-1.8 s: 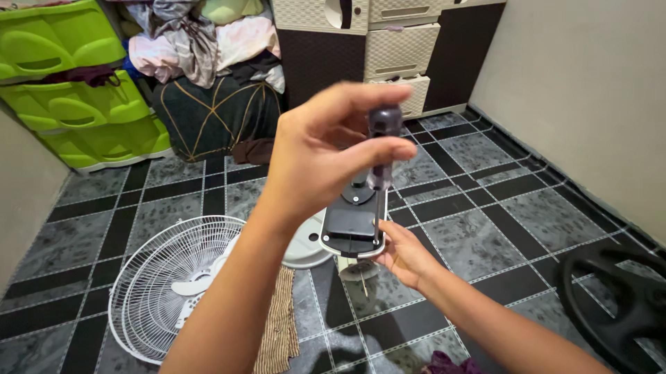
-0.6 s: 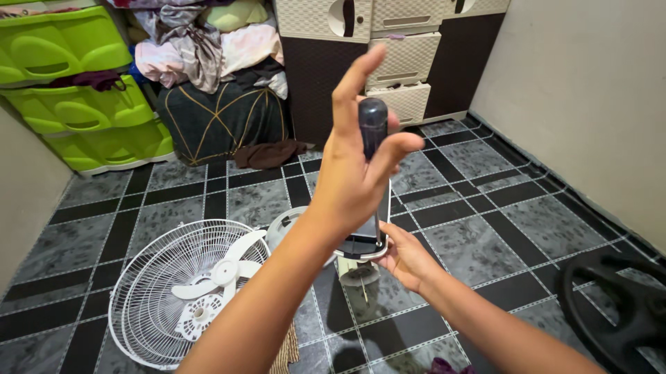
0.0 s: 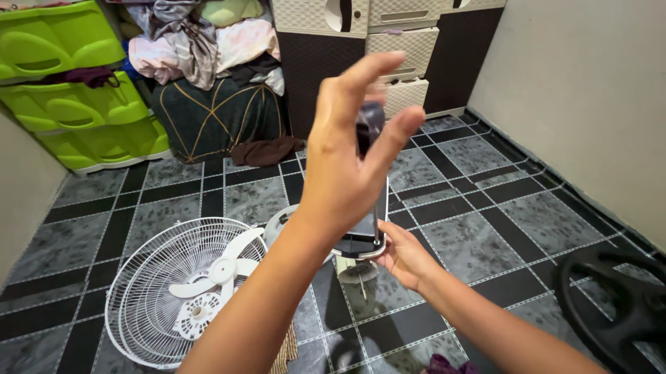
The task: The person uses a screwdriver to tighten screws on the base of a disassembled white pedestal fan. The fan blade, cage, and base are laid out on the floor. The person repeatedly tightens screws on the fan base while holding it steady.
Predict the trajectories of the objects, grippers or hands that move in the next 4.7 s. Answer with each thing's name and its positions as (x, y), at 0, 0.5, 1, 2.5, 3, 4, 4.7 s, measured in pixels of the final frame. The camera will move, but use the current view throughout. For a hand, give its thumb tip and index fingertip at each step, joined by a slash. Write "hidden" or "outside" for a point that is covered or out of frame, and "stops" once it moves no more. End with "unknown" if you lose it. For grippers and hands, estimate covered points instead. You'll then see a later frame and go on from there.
long screwdriver with dark translucent handle: (369, 151) (378, 170) (360, 147) (354, 178) (336, 158) (391, 126) (368, 128)
white fan body with motor and black bottom plate: (359, 234) (356, 228) (359, 232) (361, 223) (367, 214) stops
small silver screw: (377, 242) (379, 242) (377, 240) (384, 236) (391, 223) (383, 222) (388, 219)
left hand: (421, 118)/(386, 79) (405, 140)/(402, 84) (423, 135)/(357, 62) (384, 126)/(347, 128) (340, 90)/(312, 125) (439, 104)/(409, 91) (418, 103)/(369, 104)
right hand: (381, 220)/(370, 226) (381, 221)/(370, 226) (380, 220)/(371, 225) (389, 219)/(383, 224) (384, 235)/(398, 222) (377, 226)/(391, 224) (381, 222)/(394, 219)

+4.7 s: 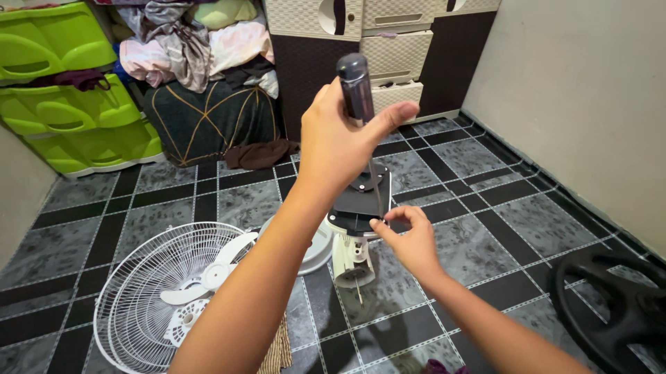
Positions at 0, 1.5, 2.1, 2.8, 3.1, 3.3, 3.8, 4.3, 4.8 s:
long screwdriver with dark translucent handle: (364, 130) (344, 215) (327, 220) (261, 313) (256, 318) (262, 319) (253, 304) (258, 206) (287, 131)
white fan body with motor and black bottom plate: (358, 215) (365, 221) (357, 223) (351, 221) (347, 221) (347, 222) (341, 226) (351, 224) (354, 219)
small silver screw: (382, 220) (365, 207) (332, 212) hidden hidden hidden hidden hidden hidden
left hand: (415, 105)/(364, 105) (365, 220)/(360, 201) (347, 213)/(346, 211) (273, 297)/(273, 299) (271, 322)/(271, 328) (268, 337)/(261, 340) (269, 302)/(266, 313) (231, 170)/(244, 160) (245, 64)/(267, 42)
right hand: (375, 224)/(388, 220) (379, 208)/(375, 201) (361, 219)/(362, 202) (358, 223)/(361, 210) (354, 225)/(357, 213) (353, 224)/(357, 215) (349, 234)/(352, 208) (355, 233)/(362, 195) (353, 233)/(359, 195)

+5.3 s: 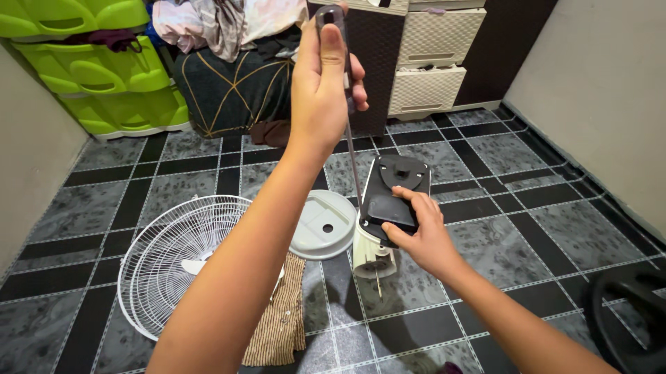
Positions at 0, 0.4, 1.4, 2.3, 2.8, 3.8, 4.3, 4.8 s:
long screwdriver with dark translucent handle: (346, 114) (346, 115) (356, 118) (385, 122) (387, 99) (375, 133) (398, 85) (392, 147)
white fan body with motor and black bottom plate: (388, 213) (388, 214) (387, 214) (386, 215) (384, 216) (387, 218) (383, 223) (391, 227)
small silver screw: (364, 222) (364, 222) (364, 224) (364, 226) (360, 228) (365, 228) (361, 233) (374, 242)
left hand: (327, 34)/(347, 12) (329, 35)/(348, 14) (354, 31)/(360, 9) (415, 64)/(403, 9) (423, 63)/(392, 50) (413, 30)/(377, 21) (466, 33)/(437, 43) (443, 26)/(435, 6)
right hand: (386, 228)/(396, 191) (385, 228)/(395, 191) (385, 229)/(394, 192) (385, 228)/(395, 192) (380, 230)/(390, 194) (383, 228)/(393, 193) (371, 219)/(382, 184) (369, 204)/(371, 204)

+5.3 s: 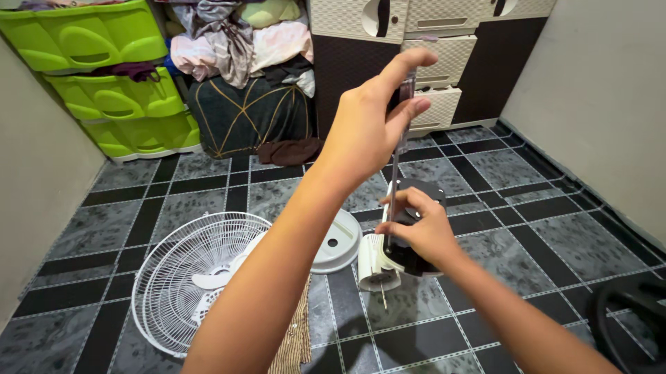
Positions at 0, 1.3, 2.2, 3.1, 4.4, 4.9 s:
long screwdriver with dark translucent handle: (400, 143) (394, 123) (383, 113) (376, 113) (361, 107) (374, 102)
white fan body with motor and black bottom plate: (403, 239) (390, 219) stops
small silver screw: (387, 249) (371, 209) (366, 206) (363, 205) hidden (370, 199)
left hand: (436, 96)/(434, 42) (433, 89)/(407, 27) (385, 115)/(384, 82) (386, 137)/(367, 137) (376, 157)/(362, 157) (379, 116)/(353, 71)
right hand: (381, 231)/(388, 209) (364, 191)/(374, 189) (367, 183)/(366, 181) (368, 183)/(363, 180) (370, 187)/(372, 171) (370, 180)/(369, 175)

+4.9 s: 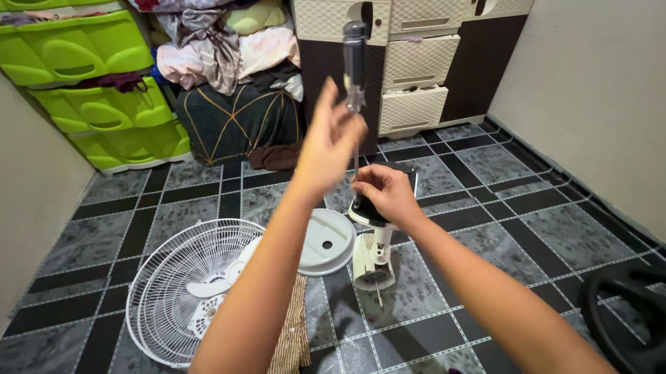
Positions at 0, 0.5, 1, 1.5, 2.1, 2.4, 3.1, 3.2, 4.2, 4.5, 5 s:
long screwdriver with dark translucent handle: (356, 109) (356, 110) (374, 111) (346, 113) (361, 116) (354, 107) (356, 112) (357, 112) (362, 115) (352, 113) (354, 111)
left hand: (360, 123)/(332, 80) (380, 93)/(349, 76) (396, 97)/(388, 75) (386, 79)/(355, 42) (386, 92)/(353, 71) (372, 72)/(352, 51) (379, 83)/(350, 61) (382, 80)/(353, 57) (386, 86)/(375, 63) (386, 90)/(339, 76) (382, 89)/(364, 73)

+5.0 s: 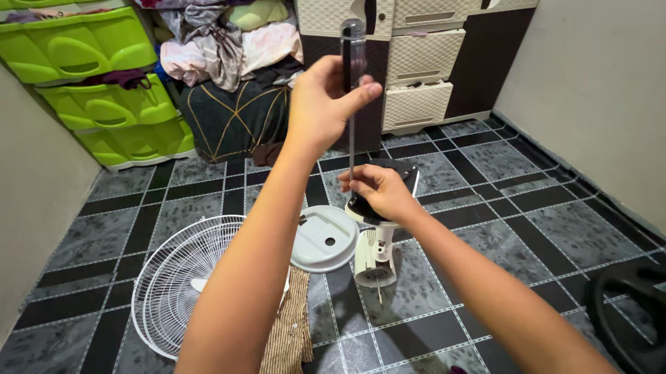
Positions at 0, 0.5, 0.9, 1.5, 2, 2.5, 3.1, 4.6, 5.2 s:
long screwdriver with dark translucent handle: (352, 109) (358, 110) (365, 99) (392, 95) (391, 96) (383, 132) (357, 159) (349, 91) (338, 149)
white fan body with motor and black bottom plate: (379, 218) (377, 219) (379, 218) (378, 221) (372, 223) (368, 228) (350, 231) (362, 215) (378, 216)
small silver screw: (351, 202) (349, 201) (348, 200) (351, 203) (337, 214) (315, 263) (291, 340) hidden hidden
left hand: (381, 87)/(362, 70) (379, 126)/(359, 98) (344, 203)/(345, 194) (355, 207)/(346, 205) (331, 218)/(335, 216) (308, 266)/(313, 265) (287, 344)/(286, 344) (349, 132)/(358, 146) (369, 196)/(344, 192)
right hand: (351, 186)/(344, 179) (350, 187)/(344, 179) (353, 178)/(344, 174) (357, 176)/(349, 170) (356, 175)/(349, 170) (358, 180)/(353, 175) (342, 185)/(338, 180) (356, 176)/(367, 149) (401, 184)/(428, 158)

